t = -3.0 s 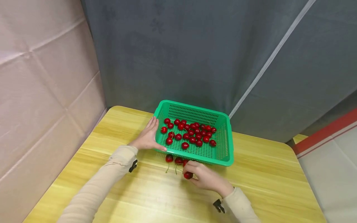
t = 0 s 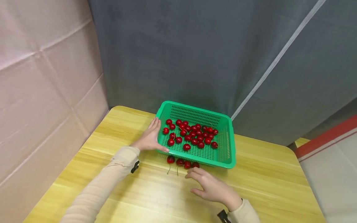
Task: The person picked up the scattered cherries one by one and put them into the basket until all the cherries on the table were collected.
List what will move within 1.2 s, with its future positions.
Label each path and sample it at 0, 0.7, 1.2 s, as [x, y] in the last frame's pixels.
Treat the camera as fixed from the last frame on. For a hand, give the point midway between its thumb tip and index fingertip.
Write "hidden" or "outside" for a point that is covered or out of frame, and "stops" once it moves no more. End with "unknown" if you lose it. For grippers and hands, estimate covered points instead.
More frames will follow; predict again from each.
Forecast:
red cherry: [196, 165] [195, 171] [195, 174]
right hand: [188, 184] [194, 175] [193, 176]

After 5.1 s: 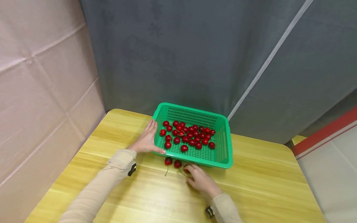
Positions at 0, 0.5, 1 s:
red cherry: [187, 169] [190, 176] [199, 166]
right hand: [185, 175] [189, 179] [199, 170]

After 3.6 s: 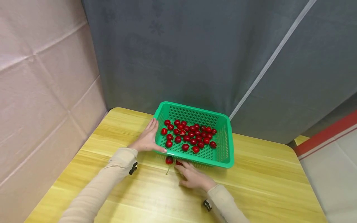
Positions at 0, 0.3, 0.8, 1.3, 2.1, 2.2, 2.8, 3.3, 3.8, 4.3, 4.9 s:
red cherry: [178, 163] [180, 163] [181, 174] [184, 177] [206, 138] [206, 138] [207, 141] [206, 155] stops
right hand: [176, 175] [176, 173] [179, 176] [182, 181] [205, 141] [205, 141] [208, 144] [201, 143] [174, 182] [164, 175] [166, 169]

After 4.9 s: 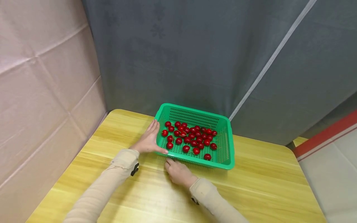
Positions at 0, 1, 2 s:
red cherry: hidden [192, 163] [212, 142]
right hand: [168, 170] [190, 168] [212, 145]

